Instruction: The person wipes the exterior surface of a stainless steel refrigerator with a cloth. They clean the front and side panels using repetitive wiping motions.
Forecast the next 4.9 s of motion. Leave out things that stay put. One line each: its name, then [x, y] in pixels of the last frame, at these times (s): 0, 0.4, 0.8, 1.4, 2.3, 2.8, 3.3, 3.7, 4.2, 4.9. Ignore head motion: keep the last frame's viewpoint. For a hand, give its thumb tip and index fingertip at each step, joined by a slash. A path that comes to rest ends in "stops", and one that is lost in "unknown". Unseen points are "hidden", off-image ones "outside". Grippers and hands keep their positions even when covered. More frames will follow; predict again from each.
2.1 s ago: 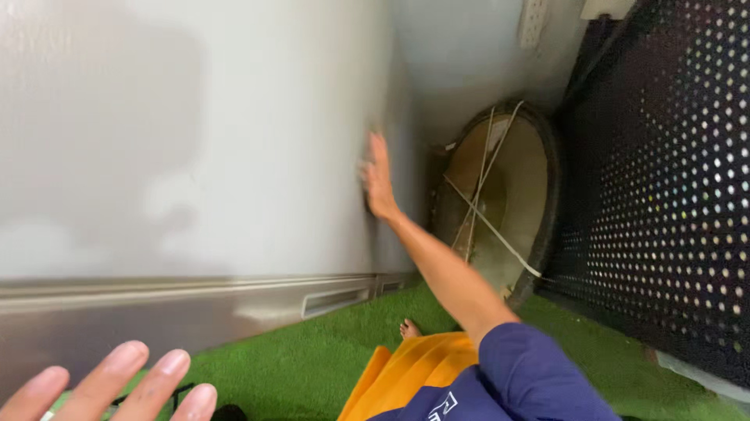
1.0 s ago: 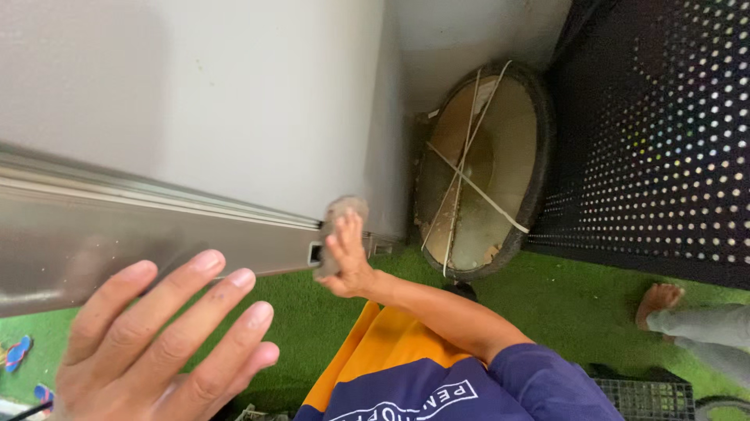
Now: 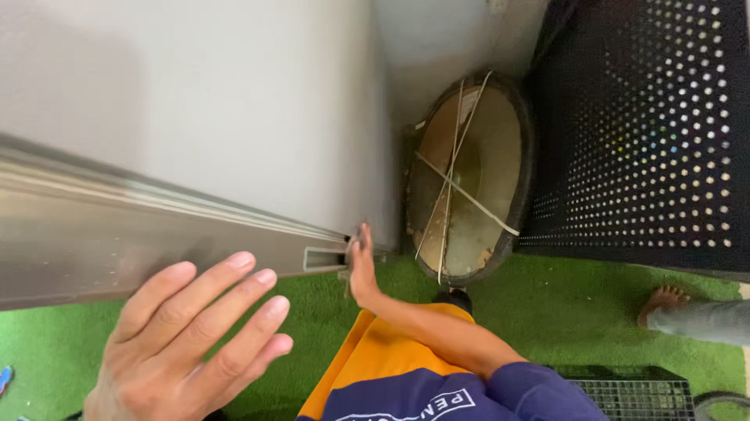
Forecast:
gray-brown cleaning cloth: [355, 246] [343, 190] [363, 169] [323, 39] [363, 75] [377, 152] [368, 177] [329, 177] [355, 221] [392, 236]
left hand: [283, 331]/[278, 299] [372, 328]/[370, 300] [389, 256]/[384, 233] [381, 203]/[373, 181] [405, 196]/[401, 179] [406, 209]/[404, 192] [371, 218]/[365, 202] [322, 256]/[316, 242] [295, 314]/[292, 302] [334, 300]/[335, 290]
right hand: [359, 244]/[367, 226] [336, 227]/[342, 181] [357, 168]/[365, 146] [322, 76]/[321, 21] [361, 57]/[362, 42] [374, 158]/[383, 130] [367, 176]/[372, 148] [345, 206]/[330, 168] [352, 238]/[357, 214] [402, 245]/[398, 229]

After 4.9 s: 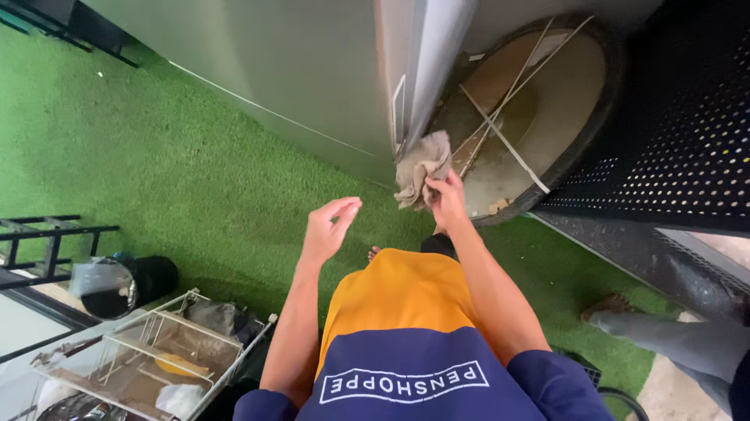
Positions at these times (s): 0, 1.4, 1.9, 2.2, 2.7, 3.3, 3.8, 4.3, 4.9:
gray-brown cleaning cloth: [422, 170] [391, 202] [345, 144] [377, 72] [359, 104] [372, 160] [401, 183] [403, 178] [373, 206]
left hand: [354, 209]/[357, 200] [388, 211]/[391, 194] [349, 163]/[296, 138] [405, 96]/[365, 82] [387, 120]/[337, 116] [352, 155]/[344, 148] [406, 195]/[393, 186] [386, 230]/[377, 219] [386, 219]/[376, 202]
right hand: [429, 182]/[431, 165] [402, 206]/[401, 189] [375, 150]/[368, 126] [485, 86]/[497, 58] [457, 159]/[469, 133] [442, 165]/[446, 140] [406, 199]/[405, 184] [401, 172]/[393, 156] [396, 216]/[382, 199]

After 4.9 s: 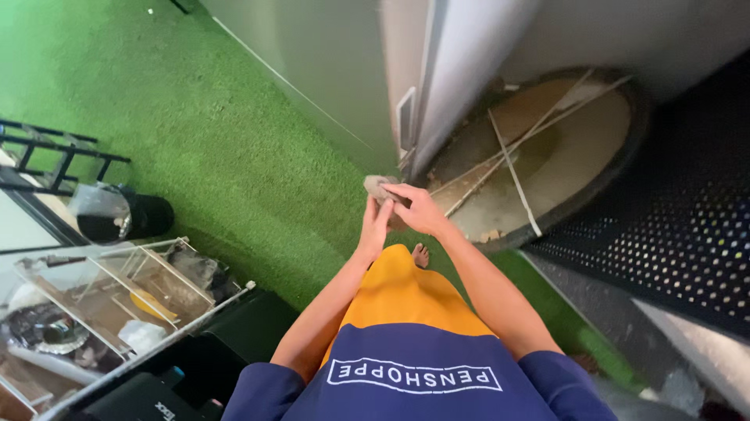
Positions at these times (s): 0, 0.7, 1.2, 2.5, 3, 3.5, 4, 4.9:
gray-brown cleaning cloth: [380, 188] [375, 149] [368, 142] [370, 165] [356, 92] [392, 173] [349, 69] [371, 44]
left hand: [387, 203]/[383, 186] [395, 164]/[363, 136] [390, 159]/[351, 131] [359, 157]/[353, 145] [369, 115]/[337, 89] [377, 160]/[386, 156] [373, 102]/[339, 68] [419, 87]/[386, 47]
right hand: [397, 203]/[389, 184] [401, 180]/[399, 153] [400, 181]/[403, 155] outside [415, 130]/[426, 97] [410, 142]/[422, 94] [416, 144]/[421, 93] [431, 135]/[426, 109]

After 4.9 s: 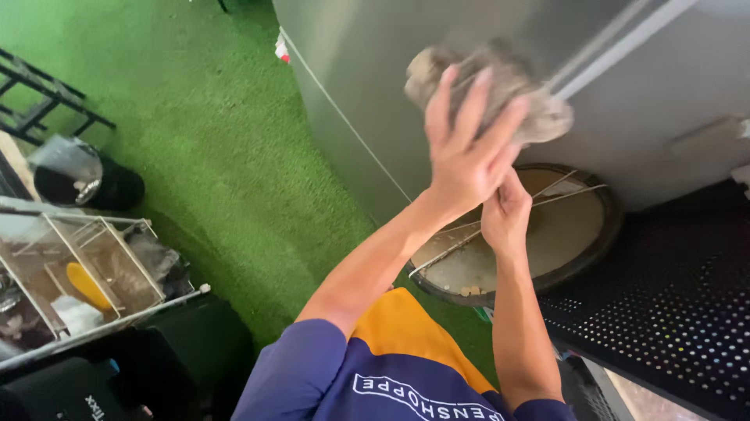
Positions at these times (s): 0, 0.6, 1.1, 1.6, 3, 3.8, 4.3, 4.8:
gray-brown cleaning cloth: [490, 96] [402, 189] [421, 163] [487, 76] [435, 91] [398, 170] [367, 59] [426, 60]
left hand: [513, 140]/[511, 103] [398, 168]/[392, 163] [434, 179]/[415, 153] [506, 129]/[487, 82] [447, 115]/[430, 83] [382, 147]/[389, 151] [368, 56]/[350, 42] [441, 84]/[422, 35]
right hand: [485, 181]/[487, 158] [484, 190]/[499, 149] [483, 187]/[490, 156] [498, 186]/[514, 165] [487, 193]/[501, 176] [489, 201]/[504, 189] [490, 202]/[506, 194] [504, 211]/[524, 206]

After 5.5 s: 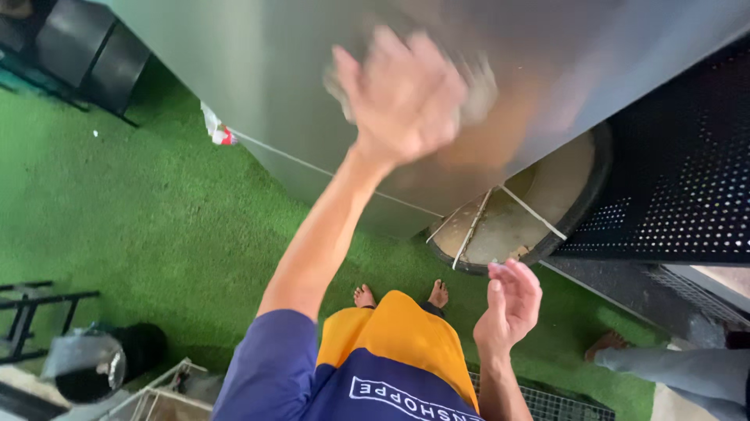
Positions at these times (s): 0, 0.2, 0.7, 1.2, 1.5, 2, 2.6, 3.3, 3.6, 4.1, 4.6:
gray-brown cleaning cloth: [412, 84] [445, 70] [326, 128] [437, 211] [383, 170] [339, 163] [276, 144] [237, 81] [237, 114] [322, 167] [281, 160]
left hand: [449, 116]/[460, 86] [478, 117]/[464, 76] [349, 136]/[318, 116] [395, 194]/[424, 190] [390, 173]/[361, 160] [362, 174]/[323, 154] [251, 124]/[263, 126] [266, 105]/[225, 74] [219, 98]/[212, 96] [308, 156]/[300, 143] [290, 165]/[268, 146]
right hand: [496, 278]/[516, 262] [494, 271]/[515, 257] [491, 254]/[506, 237] [475, 247]/[485, 228] [471, 243]/[483, 225] [416, 218]/[425, 202] [371, 210]/[383, 196] [372, 219]/[382, 208] [369, 226]/[377, 214] [347, 221]/[356, 207] [396, 265]/[408, 253]

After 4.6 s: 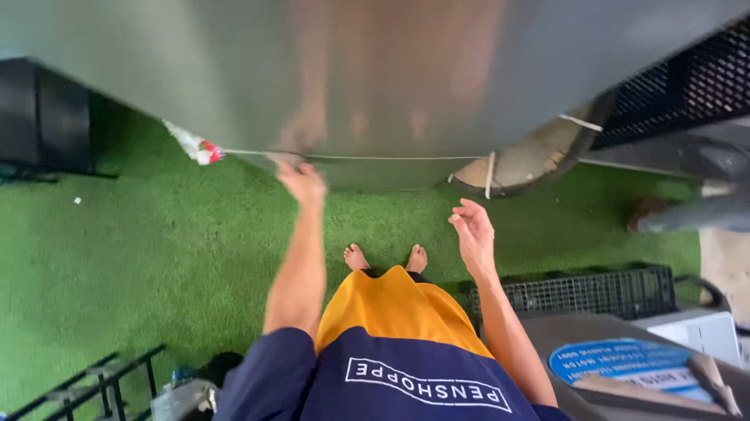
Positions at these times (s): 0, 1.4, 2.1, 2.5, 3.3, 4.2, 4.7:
gray-brown cleaning cloth: [293, 164] [483, 194] [385, 214] [356, 192] [339, 152] [390, 214] [452, 208]
left hand: [304, 165]/[274, 155] [491, 177]/[481, 163] [378, 199]/[374, 192] [357, 184]/[339, 168] [345, 164]/[342, 140] [395, 203]/[390, 189] [454, 196]/[447, 185]
right hand: [456, 219]/[463, 203] [514, 209]/[519, 199] [440, 185]/[441, 174] [441, 185]/[444, 171] [431, 185]/[441, 169] [439, 209]/[440, 200] [490, 192]/[488, 185]

